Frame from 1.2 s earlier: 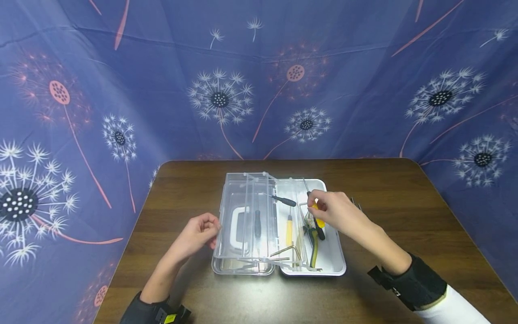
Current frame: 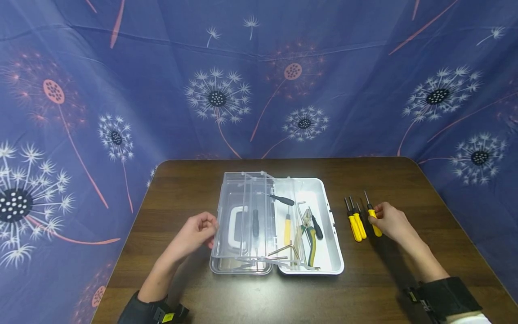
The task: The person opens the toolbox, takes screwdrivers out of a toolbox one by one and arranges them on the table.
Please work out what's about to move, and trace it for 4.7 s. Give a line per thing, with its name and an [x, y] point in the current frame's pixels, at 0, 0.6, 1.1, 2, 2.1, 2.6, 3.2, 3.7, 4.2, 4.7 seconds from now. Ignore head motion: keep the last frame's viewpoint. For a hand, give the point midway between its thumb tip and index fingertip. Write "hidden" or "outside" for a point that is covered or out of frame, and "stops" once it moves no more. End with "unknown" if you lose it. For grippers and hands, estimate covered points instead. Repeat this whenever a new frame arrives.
black screwdriver: [282, 200] [282, 200] [282, 200] [282, 200] [282, 200] [282, 200] [276, 197] [278, 199] [283, 201] [311, 195]
right hand: [381, 217] [379, 218] [376, 217] [376, 210] [372, 206] [317, 188] [282, 201] [282, 203] [285, 204] [312, 202]

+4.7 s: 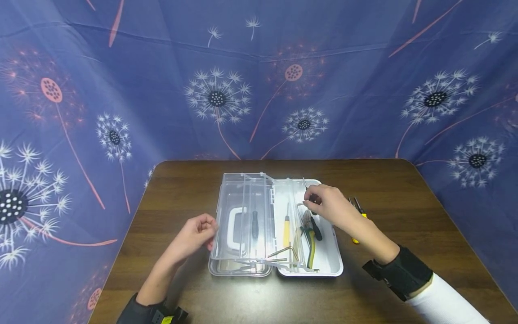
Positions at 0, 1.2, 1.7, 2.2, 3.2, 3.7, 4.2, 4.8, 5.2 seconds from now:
black screwdriver: [312, 197] [372, 214] stops
black screwdriver: [254, 221] [254, 221] [254, 221] [254, 221] [254, 221] [254, 221] [254, 221] [263, 220] [270, 212]
right hand: [311, 203] [381, 218] [379, 219] [379, 217] [297, 205] [272, 220] [266, 220] [269, 217] [272, 215]

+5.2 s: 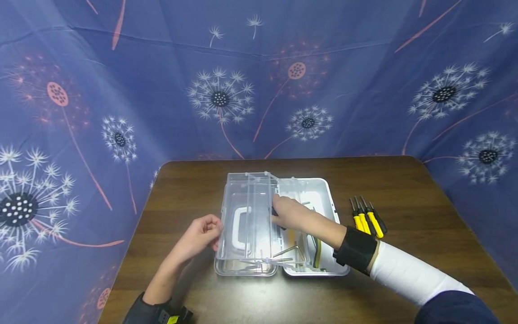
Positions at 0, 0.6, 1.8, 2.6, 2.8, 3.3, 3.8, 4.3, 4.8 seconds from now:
black screwdriver: [274, 212] [289, 206] [380, 207] [381, 213] [381, 214] stops
right hand: [276, 215] [296, 214] [388, 216] [393, 218] [394, 219] unknown

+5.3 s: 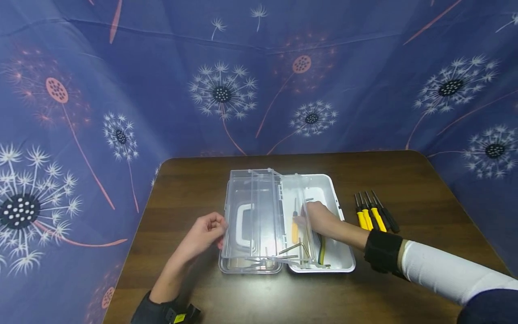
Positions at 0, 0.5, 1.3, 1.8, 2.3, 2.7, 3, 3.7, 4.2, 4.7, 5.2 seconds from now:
yellow-handled screwdriver: [295, 224] [299, 225] [318, 215] [339, 210] [376, 211] [398, 210] [401, 213] [397, 215] [396, 215] stops
right hand: [307, 222] [307, 219] [320, 213] [339, 208] [377, 210] [400, 208] stops

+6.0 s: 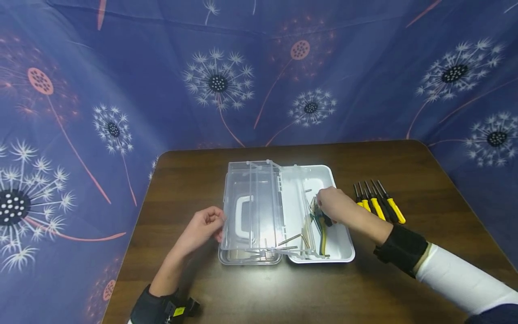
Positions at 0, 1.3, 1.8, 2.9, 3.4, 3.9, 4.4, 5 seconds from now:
black screwdriver: [327, 220] [329, 224] [322, 208] [366, 197] [392, 196] [402, 198] [397, 201] [397, 202]
right hand: [326, 209] [323, 217] [322, 211] [367, 204] [395, 201] [412, 201] [408, 201] [407, 199]

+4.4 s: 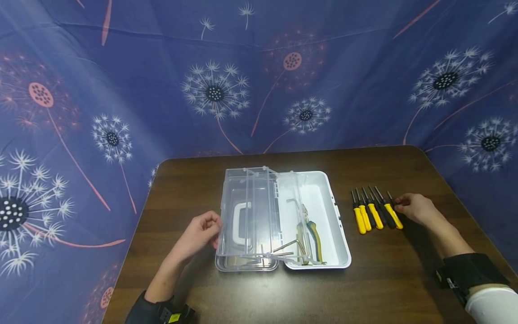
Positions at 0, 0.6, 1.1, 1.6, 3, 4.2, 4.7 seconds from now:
left hand: [224, 230] [224, 229] [220, 221] [225, 232] [212, 210] [240, 204] [258, 217]
right hand: [405, 206] [404, 204] [364, 204] [341, 211] [326, 215] [322, 215] [319, 226]

